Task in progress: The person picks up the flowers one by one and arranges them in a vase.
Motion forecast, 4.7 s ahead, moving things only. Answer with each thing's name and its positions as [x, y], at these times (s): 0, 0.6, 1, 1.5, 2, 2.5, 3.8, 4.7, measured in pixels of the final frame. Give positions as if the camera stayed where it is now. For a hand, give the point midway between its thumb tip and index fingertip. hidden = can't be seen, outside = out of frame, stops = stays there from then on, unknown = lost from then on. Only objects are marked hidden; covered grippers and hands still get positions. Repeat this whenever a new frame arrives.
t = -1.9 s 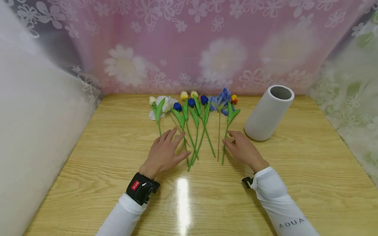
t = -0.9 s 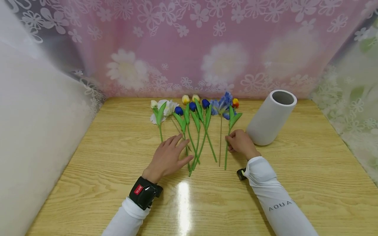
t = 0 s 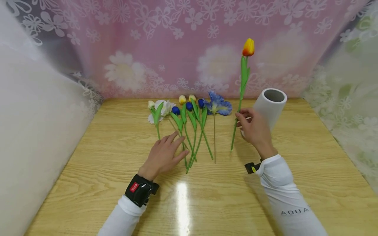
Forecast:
red and yellow tulip: [243, 85] [275, 58] [309, 43] [352, 36] [306, 49] [296, 53] [282, 88] [282, 88]
left hand: [189, 144] [194, 137] [202, 127] [207, 127] [205, 132] [200, 135] [191, 139] [186, 141]
right hand: [239, 113] [258, 93] [279, 77] [308, 65] [287, 82] [281, 86] [225, 117] [206, 131]

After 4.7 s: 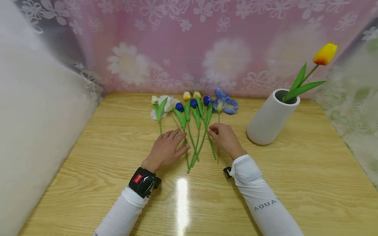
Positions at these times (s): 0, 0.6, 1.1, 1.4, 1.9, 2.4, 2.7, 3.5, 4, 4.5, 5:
cream tulip: [203, 117] [203, 117] [201, 116] [204, 110] [216, 84] [237, 69] [261, 63] [328, 49] [365, 58] [335, 47] [309, 50]
left hand: [190, 140] [188, 141] [187, 139] [188, 137] [193, 133] [203, 129] [206, 128] [210, 126] [211, 125] [208, 126] [202, 126]
right hand: [210, 131] [211, 135] [213, 136] [211, 129] [221, 117] [234, 106] [250, 98] [291, 76] [326, 71] [304, 78] [294, 83]

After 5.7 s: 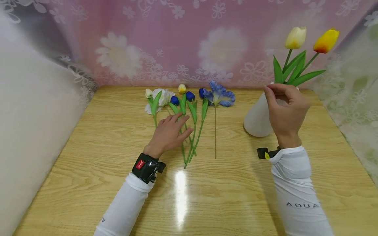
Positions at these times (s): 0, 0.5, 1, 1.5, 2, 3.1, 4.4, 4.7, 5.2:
blue tulip: [204, 113] [204, 113] [204, 113] [204, 113] [203, 114] [201, 104] [283, 45] [307, 42] [354, 35]
left hand: [193, 123] [187, 126] [185, 130] [184, 133] [182, 133] [181, 132] [190, 122] [191, 122] [194, 121]
right hand: [269, 86] [231, 106] [211, 120] [204, 129] [203, 134] [204, 123] [259, 80] [276, 73] [308, 64]

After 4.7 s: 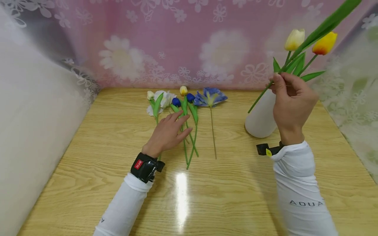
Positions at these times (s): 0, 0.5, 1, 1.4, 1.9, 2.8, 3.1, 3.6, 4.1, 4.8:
blue tulip: [306, 45] [352, 38] outside [371, 43] [348, 46] [320, 72] [324, 76] [315, 77] stops
left hand: [193, 123] [196, 122] [198, 124] [198, 125] [198, 127] [196, 128] [194, 129] [193, 129] [188, 131] [182, 133]
right hand: [276, 74] [307, 65] [335, 59] [326, 65] [310, 75] [295, 90] [300, 88] [288, 93] [243, 109] [204, 130]

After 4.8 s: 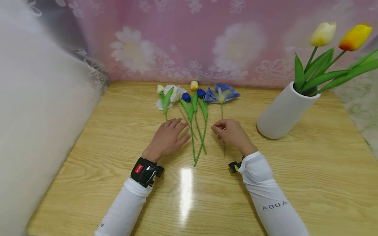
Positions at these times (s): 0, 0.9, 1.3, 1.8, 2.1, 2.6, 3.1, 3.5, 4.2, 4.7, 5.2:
cream and yellow tulip: [195, 106] [194, 107] [195, 107] [199, 92] [216, 71] [266, 51] [332, 36] outside outside [357, 43] [340, 72]
left hand: [191, 130] [186, 130] [186, 129] [188, 128] [191, 127] [198, 125] [199, 122] [200, 119] [200, 122] [199, 124] [197, 127]
right hand: [214, 128] [199, 128] [200, 127] [209, 116] [224, 106] [256, 94] [299, 76] [341, 61] [338, 68] [323, 77] [302, 88]

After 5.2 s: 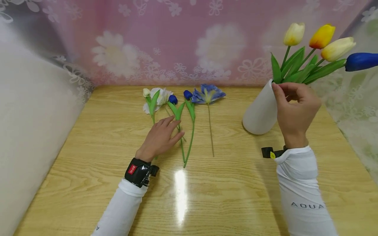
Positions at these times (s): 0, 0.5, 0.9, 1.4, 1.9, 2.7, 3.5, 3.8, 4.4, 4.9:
blue tulip: [193, 114] [193, 114] [193, 114] [191, 115] [191, 112] [236, 63] [289, 24] [301, 24] [294, 33] [267, 52]
right hand: [279, 85] [217, 112] [198, 125] [196, 132] [198, 128] [237, 84] [282, 41] [291, 42] [288, 57] [280, 71]

